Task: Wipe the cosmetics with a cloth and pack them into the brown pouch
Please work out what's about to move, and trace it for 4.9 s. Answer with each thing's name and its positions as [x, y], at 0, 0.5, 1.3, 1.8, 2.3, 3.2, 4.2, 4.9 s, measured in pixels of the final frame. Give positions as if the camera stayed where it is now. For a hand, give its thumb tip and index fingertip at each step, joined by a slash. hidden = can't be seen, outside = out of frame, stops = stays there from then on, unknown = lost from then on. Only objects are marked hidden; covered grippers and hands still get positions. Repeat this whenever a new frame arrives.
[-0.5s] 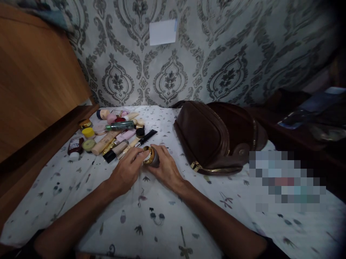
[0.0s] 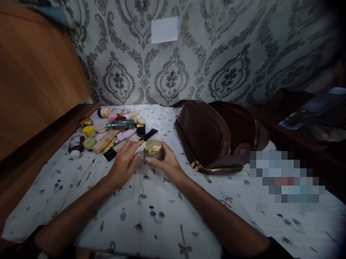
small white cloth: [140, 150] [142, 152] [145, 155] [149, 161] [145, 156] [148, 159] [150, 164] [151, 164]
left hand: [140, 152]/[146, 142] [140, 152]/[147, 147] [142, 155]/[149, 153] [145, 161]/[155, 157] [142, 155]/[151, 152] [144, 158]/[154, 155] [147, 163]/[157, 162] [147, 164]/[157, 162]
right hand: [146, 158]/[150, 145] [154, 146]/[150, 146] [156, 144]/[151, 146] [161, 140]/[153, 145] [156, 144]/[155, 150] [158, 143]/[156, 149] [161, 141]/[158, 146] [162, 141]/[158, 146]

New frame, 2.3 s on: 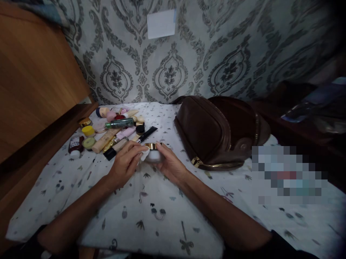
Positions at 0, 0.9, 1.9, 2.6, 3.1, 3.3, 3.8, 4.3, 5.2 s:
small white cloth: [144, 154] [147, 157] [150, 162] [150, 162] [148, 158] [152, 162] [147, 157] stops
left hand: [141, 153]/[150, 150] [143, 156]/[153, 153] [146, 161]/[156, 159] [147, 162]/[157, 160] [144, 158]/[154, 154] [147, 162]/[158, 160] [144, 156]/[153, 153] [143, 154]/[152, 152] [144, 158]/[154, 154]

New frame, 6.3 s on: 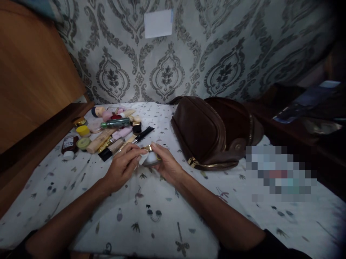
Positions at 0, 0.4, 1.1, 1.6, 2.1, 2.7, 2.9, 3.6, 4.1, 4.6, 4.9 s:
small white cloth: [143, 158] [148, 164] [146, 164] [147, 164] [143, 158] [143, 160] [146, 165] [144, 162] [146, 165] [144, 162] [146, 165]
left hand: [140, 157]/[149, 153] [144, 164]/[155, 161] [143, 162]/[154, 160] [144, 163]/[154, 161] [140, 157]/[149, 154] [140, 158]/[150, 155] [143, 163]/[154, 162] [141, 159]/[152, 158] [143, 163]/[154, 162] [140, 159]/[152, 157] [142, 162]/[153, 161]

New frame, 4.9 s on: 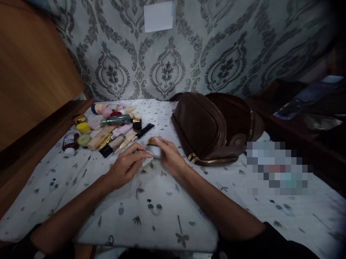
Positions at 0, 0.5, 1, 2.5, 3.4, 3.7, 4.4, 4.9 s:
frosted jar with gold lid: [154, 148] [152, 151] [153, 152] [155, 152] [152, 148] [152, 145] [150, 154] [146, 144]
small white cloth: [146, 160] [147, 160] [146, 157] [147, 160] [151, 156] [151, 157] [143, 157] [137, 159]
left hand: [143, 158]/[154, 157] [143, 158]/[154, 156] [143, 156]/[153, 154] [143, 159]/[155, 157] [149, 163]/[156, 159] [150, 165]/[158, 161] [141, 158]/[149, 149] [135, 142]/[142, 146]
right hand: [153, 138]/[151, 141] [154, 138]/[151, 140] [152, 139]/[152, 145] [147, 143]/[154, 147] [153, 134]/[155, 149] [157, 135]/[155, 149] [149, 138]/[148, 152] [149, 141]/[150, 137]

